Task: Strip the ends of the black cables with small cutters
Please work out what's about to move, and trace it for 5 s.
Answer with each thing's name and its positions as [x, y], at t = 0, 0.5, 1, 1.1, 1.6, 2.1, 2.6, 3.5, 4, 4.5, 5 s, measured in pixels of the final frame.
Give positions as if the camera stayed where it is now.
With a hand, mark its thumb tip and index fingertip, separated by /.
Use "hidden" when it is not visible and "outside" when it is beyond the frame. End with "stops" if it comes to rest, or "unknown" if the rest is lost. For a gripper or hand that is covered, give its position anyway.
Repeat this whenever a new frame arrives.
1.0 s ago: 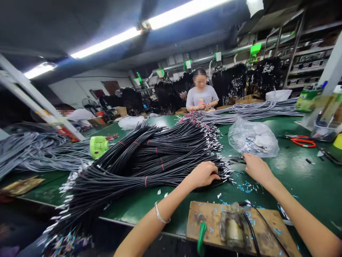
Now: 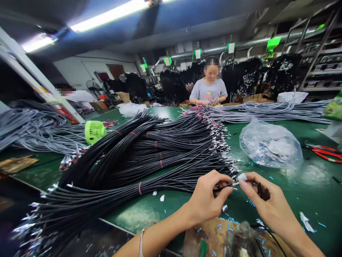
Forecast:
small black cutters: [263, 192] [260, 191] [259, 185] [259, 184] [241, 193] [239, 192] [243, 188] [238, 190] [268, 199] [258, 192] [255, 203]
left hand: [231, 189]/[234, 182] [232, 189]/[230, 188] [227, 186]/[226, 187] [221, 183]/[225, 185] [218, 188]/[226, 183] [218, 188]/[224, 189] [225, 188]/[228, 185] [226, 190]/[227, 190] [225, 187]/[228, 199] [230, 192]/[235, 207] [228, 185]/[229, 189]
right hand: [241, 182]/[240, 186] [238, 181]/[238, 184] [249, 182]/[241, 174] [252, 185]/[249, 176] [236, 197]/[237, 193] [236, 194]/[230, 190] [244, 195]/[244, 186] [245, 203]/[240, 190] [252, 191]/[249, 185] [235, 186]/[240, 199] [236, 190]/[238, 198]

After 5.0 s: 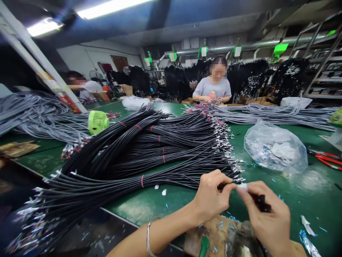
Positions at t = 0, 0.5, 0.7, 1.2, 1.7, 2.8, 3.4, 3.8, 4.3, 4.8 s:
small black cutters: [261, 203] [263, 193] [260, 188] [264, 184] [262, 196] [264, 200] [252, 207] [247, 195] [244, 195] [242, 195]
left hand: [232, 183]/[233, 187] [240, 193]/[235, 196] [235, 187]/[230, 194] [234, 193]/[233, 199] [230, 184]/[234, 194] [235, 195]/[232, 199] [227, 186]/[230, 190] [227, 187]/[228, 191] [227, 189]/[229, 193] [225, 190]/[231, 188]
right hand: [242, 189]/[242, 196] [239, 187]/[241, 194] [241, 183]/[240, 191] [246, 179]/[248, 189] [243, 188]/[241, 190] [241, 193]/[237, 191] [235, 196]/[235, 207] [241, 191]/[234, 180] [238, 193]/[228, 184] [238, 192]/[228, 186]

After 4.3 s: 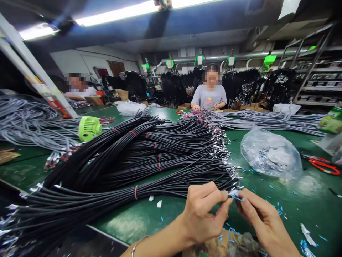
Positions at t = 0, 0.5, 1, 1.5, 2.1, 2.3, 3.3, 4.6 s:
small black cutters: [244, 205] [242, 205] [261, 214] [262, 206] [253, 196] [256, 205] [268, 209] [268, 212]
left hand: [227, 199]/[229, 204] [224, 200]/[231, 198] [227, 194]/[229, 197] [231, 195]/[231, 205] [230, 196]/[231, 198] [230, 195]/[231, 212] [233, 200]/[232, 206] [233, 197]/[234, 208]
right hand: [238, 203]/[227, 194] [238, 202]/[228, 195] [243, 201]/[236, 191] [242, 201]/[243, 203] [238, 192]/[239, 198] [242, 196]/[243, 203] [244, 199]/[245, 205] [245, 202]/[245, 207]

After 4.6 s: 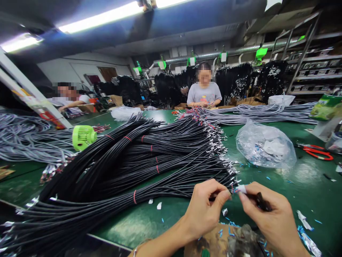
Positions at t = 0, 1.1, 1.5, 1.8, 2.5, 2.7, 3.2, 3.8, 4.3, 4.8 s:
small black cutters: [262, 203] [260, 202] [253, 192] [267, 209] [257, 206] [258, 192] [259, 201] [261, 207] [262, 195] [245, 189]
left hand: [228, 191]/[230, 202] [230, 194]/[231, 198] [233, 198]/[233, 204] [227, 188]/[230, 201] [226, 194]/[236, 183] [228, 196]/[235, 186] [227, 192]/[229, 206] [227, 195]/[232, 205] [230, 198]/[236, 197] [225, 192]/[227, 191]
right hand: [240, 195]/[240, 200] [240, 197]/[237, 198] [239, 194]/[240, 200] [245, 197]/[244, 195] [239, 196]/[238, 199] [238, 191]/[242, 201] [236, 196]/[235, 197] [244, 201]/[236, 191] [235, 195]/[232, 184] [242, 192]/[237, 179]

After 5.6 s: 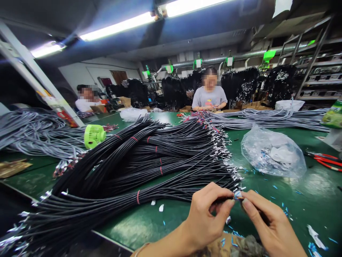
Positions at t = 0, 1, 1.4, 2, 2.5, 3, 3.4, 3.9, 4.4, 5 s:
small black cutters: [256, 211] [265, 211] [265, 211] [265, 206] [264, 209] [261, 208] [256, 207] [282, 195] [280, 213] [275, 222]
single black cable: [221, 199] [219, 197] [222, 204] [222, 204] [222, 203] [222, 205] [224, 205] [223, 207] [222, 203] [220, 201]
left hand: [231, 202]/[235, 200] [229, 196]/[229, 216] [231, 202]/[233, 216] [230, 202]/[234, 219] [233, 207]/[230, 211] [230, 204]/[230, 213] [234, 206]/[235, 211] [234, 207]/[234, 214] [234, 205]/[232, 211] [230, 200]/[228, 210]
right hand: [241, 204]/[231, 197] [246, 203]/[244, 198] [239, 202]/[244, 211] [240, 206]/[245, 213] [243, 203]/[246, 213] [239, 202]/[243, 208] [241, 205]/[240, 213] [266, 185]/[269, 191] [249, 201]/[246, 186] [249, 205]/[250, 187]

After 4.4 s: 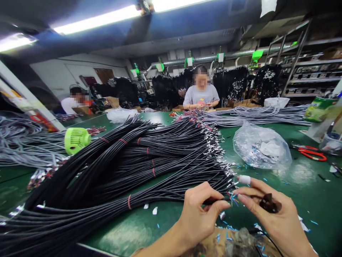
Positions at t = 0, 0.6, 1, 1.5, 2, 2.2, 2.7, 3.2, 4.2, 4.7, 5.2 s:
small black cutters: [269, 204] [265, 213] [267, 205] [260, 207] [265, 203] [260, 202] [254, 197] [260, 205] [266, 190] [262, 197] [249, 200]
single black cable: [215, 200] [213, 198] [214, 201] [218, 203] [217, 203] [217, 204] [213, 201] [215, 200] [221, 232] stops
single black cable: hidden hidden hidden hidden hidden hidden hidden hidden [228, 184] [221, 190] [215, 191]
left hand: [227, 200]/[225, 206] [223, 196]/[221, 205] [224, 200]/[222, 208] [224, 200]/[223, 209] [225, 201]/[223, 209] [223, 200]/[224, 211] [224, 198]/[223, 207] [227, 199]/[228, 193] [235, 194]/[240, 177] [229, 189]/[234, 194] [227, 188]/[230, 193]
right hand: [241, 195]/[238, 181] [241, 199]/[241, 182] [239, 195]/[239, 182] [237, 199]/[234, 188] [238, 194]/[236, 183] [235, 195]/[232, 186] [231, 195]/[227, 186] [232, 197]/[231, 187] [248, 182]/[245, 182] [242, 190]/[235, 187] [235, 195]/[229, 185]

